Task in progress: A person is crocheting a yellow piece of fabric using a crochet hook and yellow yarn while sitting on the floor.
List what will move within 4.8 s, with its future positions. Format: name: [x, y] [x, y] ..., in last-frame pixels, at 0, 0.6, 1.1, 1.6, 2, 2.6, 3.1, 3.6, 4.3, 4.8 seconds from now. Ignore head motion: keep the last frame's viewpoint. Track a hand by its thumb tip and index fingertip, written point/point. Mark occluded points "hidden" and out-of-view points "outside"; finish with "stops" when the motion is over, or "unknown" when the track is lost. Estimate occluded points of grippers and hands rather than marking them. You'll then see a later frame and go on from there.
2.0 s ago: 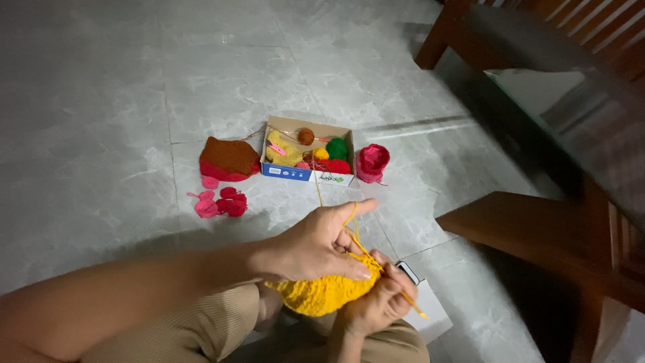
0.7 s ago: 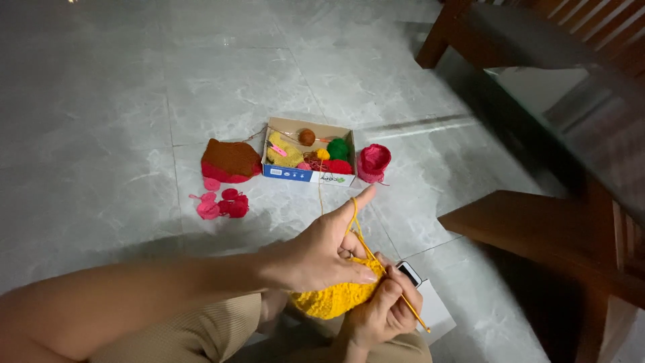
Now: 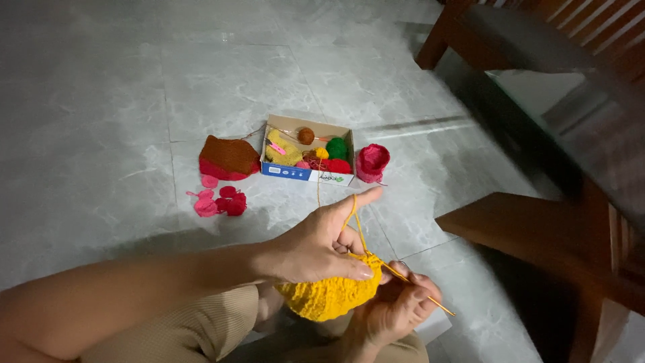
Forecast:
yellow crocheted piece: [329, 293] [328, 298] [337, 292] [330, 298] [335, 294] [356, 271] [332, 294] [303, 303] [327, 291] [324, 302]
gold crochet hook: [410, 283] [417, 282] [399, 274] [415, 276] [406, 273] [396, 275] [399, 267] [405, 272] [386, 278] [392, 265]
left hand: [365, 275]/[380, 193] [362, 277]/[393, 214] [367, 276]/[384, 198] [361, 276]/[385, 200] [361, 270]/[389, 205] [362, 264]/[380, 203] [361, 271]/[385, 209] [343, 290]/[373, 242] [357, 274]/[374, 185] [369, 285]/[373, 191]
right hand: [425, 291]/[418, 281] [432, 286]/[428, 280] [411, 281]/[405, 270] [433, 283]/[422, 273] [427, 274]/[417, 269] [395, 282]/[399, 272] [416, 280]/[409, 264] [419, 272]/[403, 267] [387, 277]/[388, 269] [391, 270]/[394, 263]

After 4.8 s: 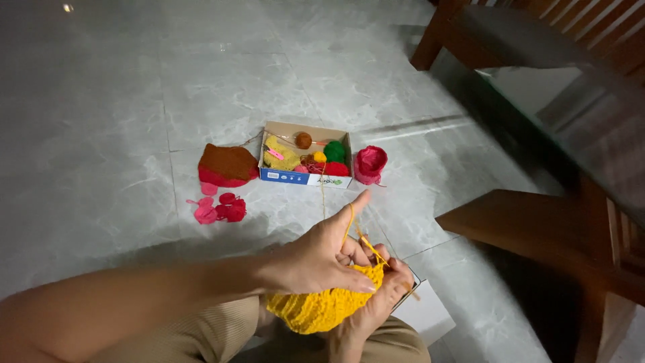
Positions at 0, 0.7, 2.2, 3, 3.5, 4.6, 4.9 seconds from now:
yellow crocheted piece: [321, 305] [325, 302] [301, 284] [307, 286] [304, 280] [310, 308] [331, 315]
gold crochet hook: [389, 266] [395, 270] [357, 270] [371, 262] [359, 251] [401, 292] [389, 303]
left hand: [365, 286]/[368, 193] [363, 284]/[371, 185] [341, 265]/[340, 185] [339, 271]/[365, 200] [340, 259]/[343, 178] [337, 297]/[379, 241] [333, 302]/[358, 237]
right hand: [389, 271]/[391, 265] [413, 278]/[403, 268] [353, 272]/[359, 265] [378, 267]/[372, 258] [357, 265]/[360, 256] [414, 298]/[400, 286] [391, 304]/[388, 298]

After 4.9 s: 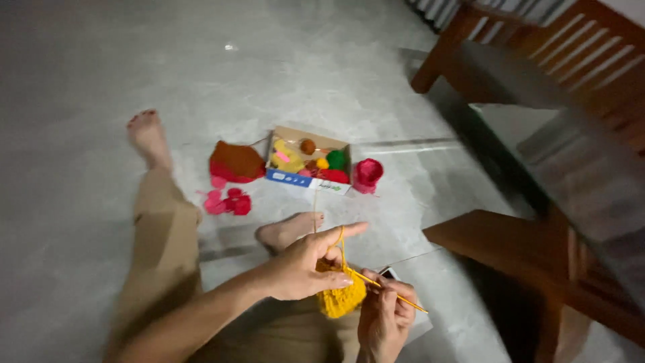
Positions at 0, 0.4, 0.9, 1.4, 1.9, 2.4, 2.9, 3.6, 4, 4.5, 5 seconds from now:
yellow crocheted piece: [341, 294] [313, 308] [294, 317] [307, 321] [310, 318] [301, 316] [299, 319] [309, 323] [307, 325] [302, 324] [300, 332]
gold crochet hook: [387, 289] [366, 274] [333, 266] [343, 287] [351, 287] [343, 291] [372, 308] [356, 297] [344, 301] [351, 284] [363, 284]
left hand: [342, 284]/[366, 228] [329, 293]/[331, 226] [313, 295]/[315, 227] [323, 304]/[331, 242] [324, 291]/[317, 234] [319, 290]/[318, 232] [312, 291]/[323, 240] [324, 301]/[325, 247] [326, 306]/[317, 236] [318, 309]/[326, 245] [319, 308]/[322, 239]
right hand: [389, 290]/[386, 285] [375, 276]/[367, 268] [354, 259]/[345, 261] [340, 286]/[337, 282] [353, 288]/[350, 283] [339, 292]/[335, 284] [370, 307]/[365, 300] [358, 296]/[352, 291] [341, 302]/[339, 293] [366, 282]/[355, 280] [372, 282]/[363, 280]

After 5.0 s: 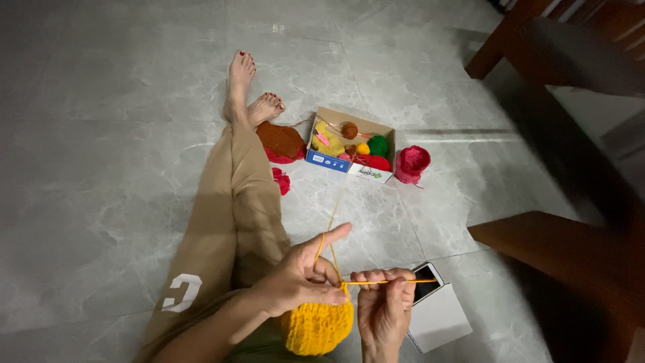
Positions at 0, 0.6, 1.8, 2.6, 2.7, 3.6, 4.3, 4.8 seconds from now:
yellow crocheted piece: [319, 324] [322, 321] [322, 316] [314, 316] [313, 317] [324, 316] [323, 313] [306, 310]
gold crochet hook: [390, 282] [382, 283] [383, 277] [364, 307] [351, 302] [388, 290] [363, 291] [397, 297]
left hand: [340, 302]/[349, 230] [342, 300]/[356, 239] [342, 301]/[355, 244] [334, 291]/[347, 240] [338, 294]/[346, 236] [340, 307]/[356, 237] [342, 291]/[336, 224] [324, 294]/[345, 242]
right hand: [401, 282]/[391, 278] [390, 286]/[384, 281] [390, 279]/[382, 271] [352, 300]/[345, 300] [342, 295]/[344, 288] [384, 288]/[377, 285] [354, 283]/[359, 277] [405, 298]/[398, 291]

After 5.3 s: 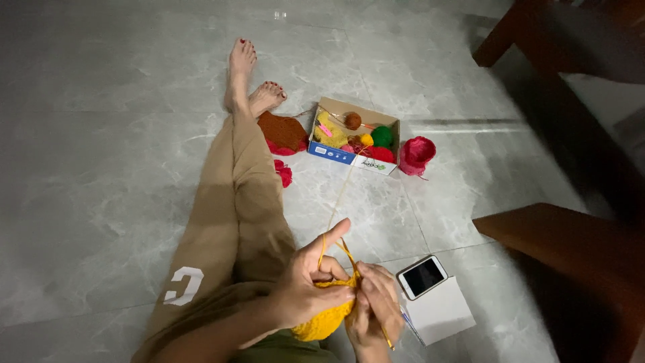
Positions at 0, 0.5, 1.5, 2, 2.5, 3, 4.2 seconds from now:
yellow crocheted piece: [324, 316] [304, 313] [327, 294] [316, 316] [313, 319] [305, 307] [318, 311]
gold crochet hook: [367, 293] [398, 290] [382, 273] [369, 297] [390, 280] [386, 294] [383, 310]
left hand: [349, 297]/[348, 224] [321, 299]/[354, 250] [336, 286]/[351, 238] [340, 305]/[354, 239] [332, 307]/[356, 252] [331, 289]/[347, 245] [337, 292]/[353, 241]
right hand: [362, 290]/[363, 283] [407, 294]/[397, 285] [397, 270]/[390, 268] [360, 295]/[361, 283] [404, 279]/[393, 275] [386, 297]/[385, 295] [373, 301]/[373, 298]

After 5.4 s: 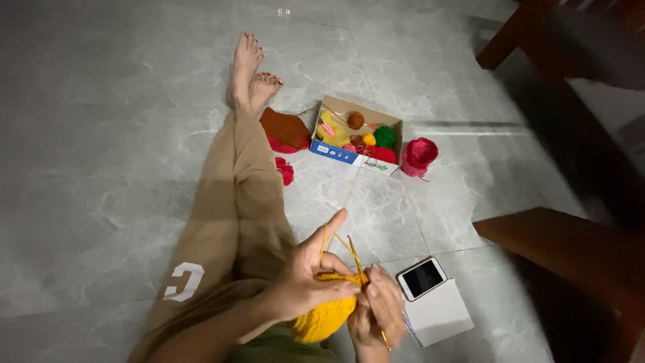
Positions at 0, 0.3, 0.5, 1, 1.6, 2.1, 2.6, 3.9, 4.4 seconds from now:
yellow crocheted piece: [324, 313] [313, 305] [302, 302] [341, 298] [326, 293] [325, 299] [323, 311] [343, 297] [337, 305]
gold crochet hook: [369, 293] [390, 294] [398, 286] [394, 277] [401, 284] [381, 297] [371, 295] [384, 279] [407, 280]
left hand: [350, 294]/[343, 216] [335, 290]/[353, 228] [323, 286]/[349, 241] [339, 296]/[353, 221] [337, 275]/[358, 233] [342, 286]/[345, 216] [339, 289]/[358, 223] [359, 303]/[350, 220] [330, 252]/[329, 201]
right hand: [362, 291]/[368, 289] [389, 294]/[388, 287] [404, 286]/[399, 282] [405, 277]/[399, 272] [396, 281]/[393, 275] [377, 293]/[380, 287] [366, 307]/[372, 298] [390, 286]/[387, 276] [415, 283]/[418, 273]

